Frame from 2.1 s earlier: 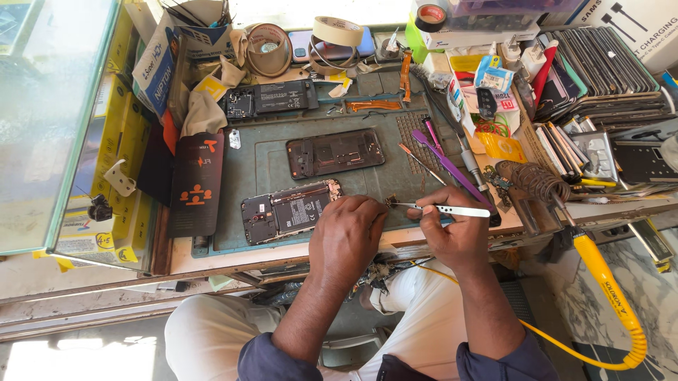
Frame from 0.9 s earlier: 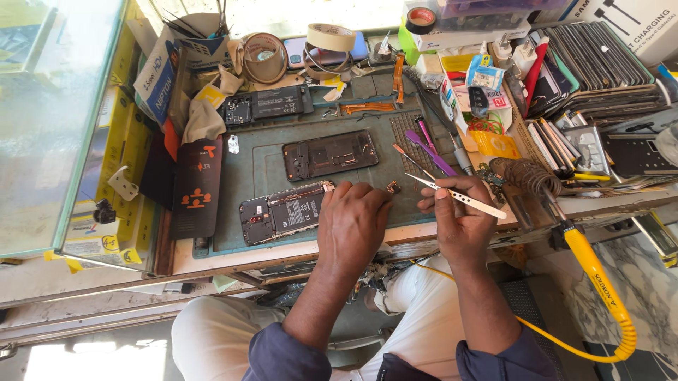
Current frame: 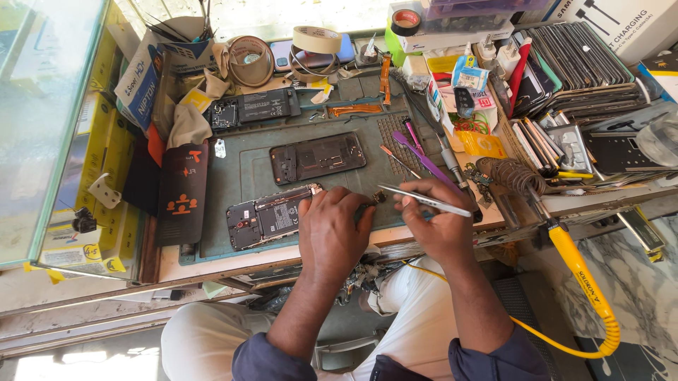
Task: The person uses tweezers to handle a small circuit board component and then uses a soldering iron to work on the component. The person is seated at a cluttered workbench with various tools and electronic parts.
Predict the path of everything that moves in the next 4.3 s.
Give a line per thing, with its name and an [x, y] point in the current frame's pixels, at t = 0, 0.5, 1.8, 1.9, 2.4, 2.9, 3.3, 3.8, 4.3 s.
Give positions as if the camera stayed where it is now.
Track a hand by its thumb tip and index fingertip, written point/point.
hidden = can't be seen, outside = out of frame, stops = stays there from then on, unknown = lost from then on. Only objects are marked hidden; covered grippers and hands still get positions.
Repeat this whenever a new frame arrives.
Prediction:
silver metal tweezers: [426, 200] [426, 210] [425, 206] [424, 207] [423, 206] [442, 205] [428, 200] [430, 203] [426, 208]
right hand: [405, 199]/[405, 191] [404, 208]/[401, 205] [402, 205]/[400, 202] [401, 205]/[399, 203] [401, 205]/[400, 202] [411, 201]/[411, 203] [409, 198]/[410, 199] [408, 200]/[402, 189] [402, 207]/[399, 198]

